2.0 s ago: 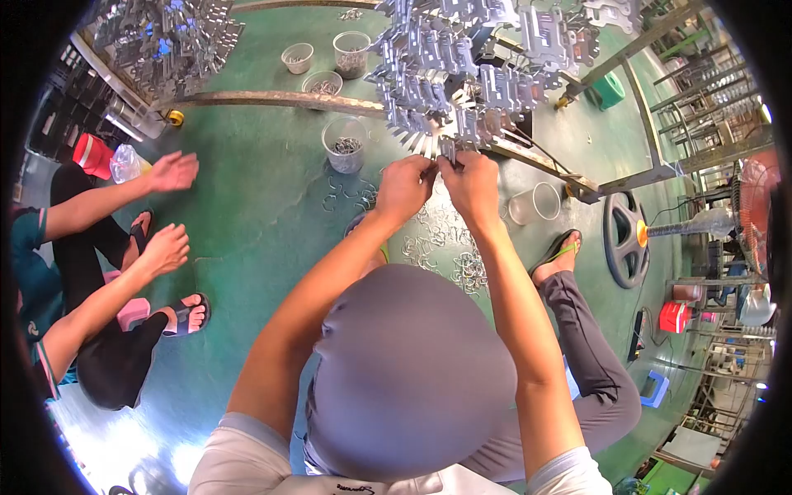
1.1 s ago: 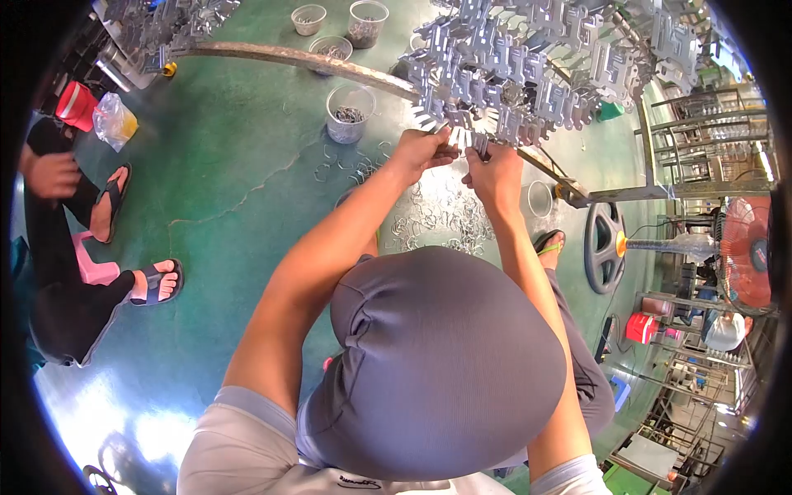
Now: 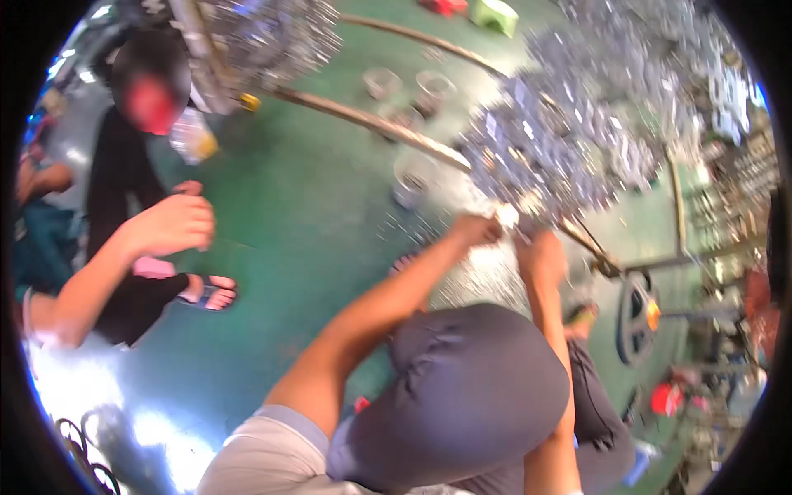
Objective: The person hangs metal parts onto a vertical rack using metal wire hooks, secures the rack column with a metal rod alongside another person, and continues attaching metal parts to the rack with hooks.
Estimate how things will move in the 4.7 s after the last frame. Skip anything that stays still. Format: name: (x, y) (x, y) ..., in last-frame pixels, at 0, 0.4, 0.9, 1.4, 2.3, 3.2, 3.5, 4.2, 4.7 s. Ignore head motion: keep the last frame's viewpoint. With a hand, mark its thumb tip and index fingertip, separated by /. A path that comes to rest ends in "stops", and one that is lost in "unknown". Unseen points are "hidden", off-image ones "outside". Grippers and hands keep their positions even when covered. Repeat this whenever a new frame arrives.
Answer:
vertical rack column of metal parts: (569, 130) (590, 82) (590, 82) (590, 82) (577, 120) (577, 147) (578, 134) (581, 97) (585, 95)
flat silver metal bracket: hidden hidden hidden hidden hidden hidden (510, 202) (509, 220) (505, 219)
left hand: (498, 218)/(498, 231) (454, 295)/(447, 313) (475, 303)/(471, 316) (451, 320)/(450, 333) (470, 262)/(449, 237) (513, 229)/(501, 220) (506, 211)/(494, 203) (511, 230)/(502, 215) (506, 223)/(491, 219)
right hand: (518, 234)/(534, 243) (506, 257)/(489, 257) (587, 328)/(529, 346) (507, 300)/(487, 288) (500, 204)/(500, 205) (504, 232)/(508, 238) (501, 214)/(502, 218) (490, 238)/(498, 242) (496, 248)/(501, 252)

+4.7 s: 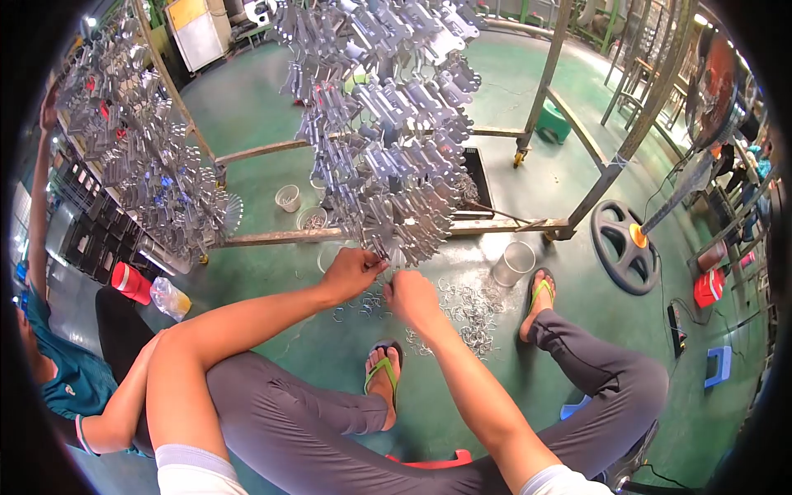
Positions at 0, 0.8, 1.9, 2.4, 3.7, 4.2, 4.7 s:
vertical rack column of metal parts: (386, 124) (401, 231) stops
flat silver metal bracket: (386, 261) (361, 252) (392, 267) stops
left hand: (385, 264)/(378, 267) (364, 252)/(353, 260) (396, 265)/(386, 267) (391, 260)/(388, 257) stops
right hand: (391, 286)/(400, 287) (407, 121)/(420, 132) (479, 314)/(486, 315) (466, 317)/(468, 317) (447, 325)/(447, 323) (449, 330)/(451, 327) (434, 316)/(437, 313)

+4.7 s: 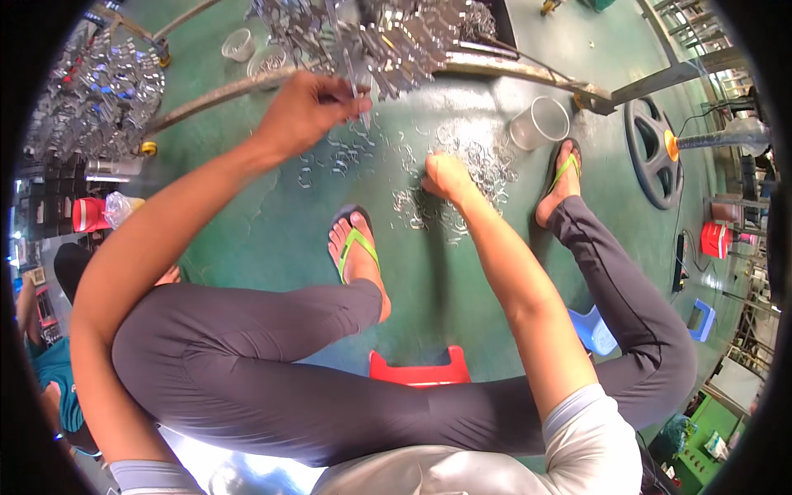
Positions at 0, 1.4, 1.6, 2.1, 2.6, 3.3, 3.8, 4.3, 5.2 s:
flat silver metal bracket: (364, 109) (292, 162) (309, 144) (315, 175) (258, 120) (367, 162) (307, 187) (329, 163) (357, 171)
flat silver metal bracket: hidden hidden outside outside hidden outside outside (336, 1) outside
small wire hook: hidden outside (327, 1) hidden hidden hidden hidden hidden hidden
small wire hook: hidden hidden hidden hidden hidden hidden (412, 139) outside outside
left hand: (368, 107)/(361, 100) (284, 29)/(299, 51) unknown
right hand: (430, 178)/(434, 174) (335, 4)/outside (344, 2)/outside unknown

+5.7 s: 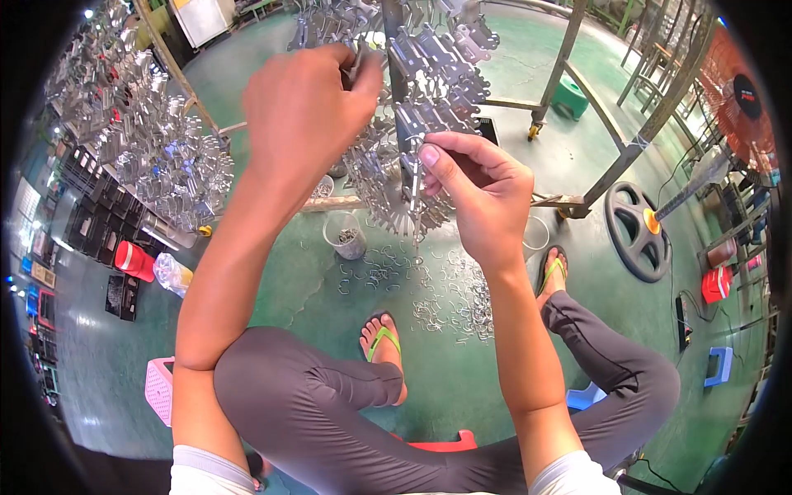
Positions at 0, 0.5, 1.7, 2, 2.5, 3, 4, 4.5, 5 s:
flat silver metal bracket: (416, 179) (404, 148) hidden hidden hidden hidden hidden hidden hidden
flat silver metal bracket: (361, 59) (382, 80) (404, 166) hidden hidden hidden hidden hidden hidden
flat silver metal bracket: hidden hidden (398, 245) (402, 248) (397, 246) (392, 245) (405, 242) (408, 239) (413, 225)
small wire hook: (417, 140) (398, 103) hidden hidden hidden hidden hidden hidden hidden
small wire hook: hidden hidden hidden hidden hidden (432, 254) (408, 247) hidden hidden
left hand: (378, 61)/(345, 71) (379, 61)/(356, 106) (411, 259)/(401, 255) (410, 252)/(402, 251) (402, 243)/(394, 240) (396, 245)/(395, 234) (397, 263)/(395, 251) (404, 255)/(405, 252) (395, 234)/(396, 230)
right hand: (428, 151)/(429, 139) (415, 116)/(412, 103) (414, 134)/(410, 122) (452, 165)/(454, 160) (463, 279)/(466, 276) (434, 257)/(439, 254) (409, 251)/(409, 244) (406, 249)/(413, 248) (409, 231)/(416, 235)

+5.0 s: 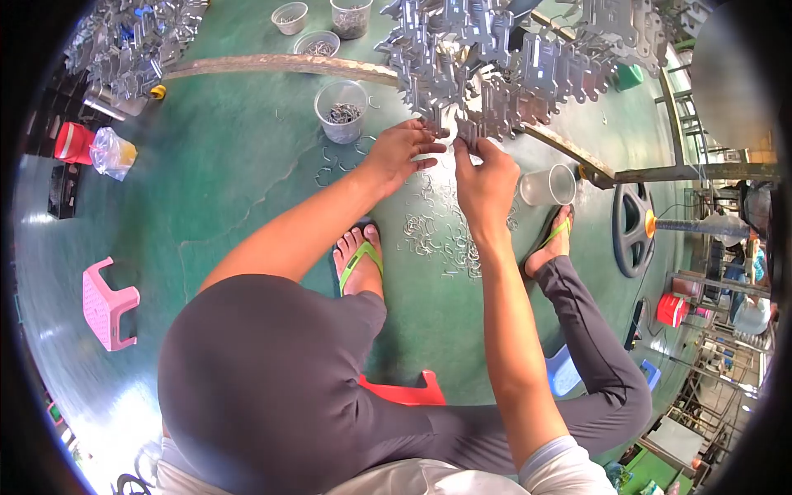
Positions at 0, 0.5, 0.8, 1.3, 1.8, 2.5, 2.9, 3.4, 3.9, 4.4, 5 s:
flat silver metal bracket: (467, 134) (465, 152) (461, 167) (440, 192) (442, 195) (500, 219) (561, 247) (522, 238) (447, 195) (508, 233) hidden
flat silver metal bracket: hidden hidden hidden hidden hidden hidden (674, 76) (561, 156) (455, 70) (486, 121) (568, 166)
small wire hook: hidden hidden hidden (504, 173) (515, 146) (617, 121) (632, 126) hidden hidden hidden hidden
small wire hook: hidden hidden hidden hidden hidden hidden hidden hidden (420, 192) (567, 120) (612, 118)
left hand: (431, 135)/(432, 129) (434, 147)/(440, 148) (462, 190)/(456, 162) (455, 194)/(449, 177) (453, 197)/(450, 180) (446, 193)/(434, 154) (686, 111)/(622, 83) (557, 179)/(527, 151) (472, 102)/(419, 79) (488, 142)/(466, 128) (560, 188)/(545, 162)
right hand: (461, 140)/(465, 147) (459, 160)/(465, 166) (444, 198)/(454, 196) (513, 189)/(506, 181) (521, 166)/(522, 147) (625, 139)/(617, 114) (636, 152)/(630, 131) (637, 180)/(630, 161) (426, 194)/(423, 192) (578, 143)/(573, 115) (614, 142)/(619, 123)

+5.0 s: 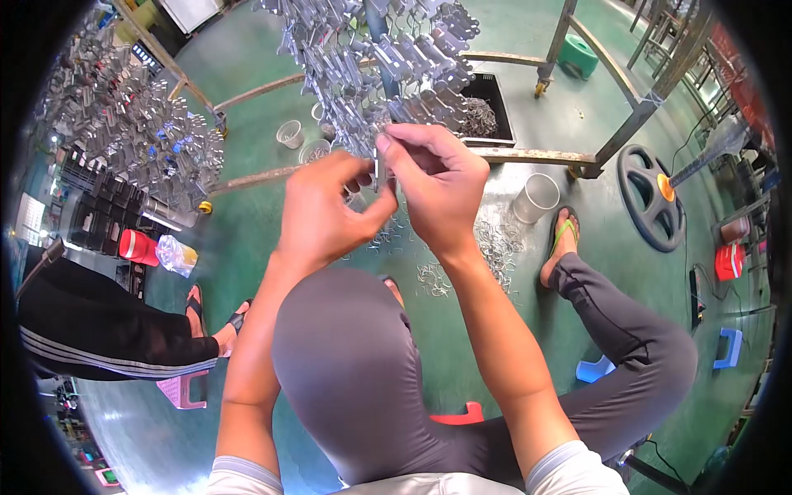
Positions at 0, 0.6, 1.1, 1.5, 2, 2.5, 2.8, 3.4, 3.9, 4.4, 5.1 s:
flat silver metal bracket: (376, 171) (379, 144) (370, 146) (374, 158) hidden hidden hidden hidden hidden hidden hidden
flat silver metal bracket: hidden (336, 62) (337, 87) (355, 94) (401, 165) hidden hidden hidden hidden hidden hidden
small wire hook: (379, 131) (386, 112) (374, 109) (369, 121) hidden hidden hidden hidden hidden hidden hidden
left hand: (391, 184)/(374, 176) (336, 79)/(318, 102) (335, 101)/(325, 122) (351, 110)/(345, 134) (411, 214)/(400, 204) (411, 197)/(406, 195) (399, 198)/(396, 195) (393, 198)/(389, 195) (392, 199)/(388, 199) (398, 198)/(395, 191) (403, 213)/(401, 209)
right hand: (389, 141)/(390, 129) (395, 121)/(396, 111) (382, 122)/(384, 107) (386, 136)/(380, 120) (402, 130)/(399, 118) (495, 222)/(496, 222) (520, 298)/(518, 296) (491, 273)/(491, 267) (420, 215)/(423, 211) (415, 212)/(418, 211) (400, 204)/(412, 203)

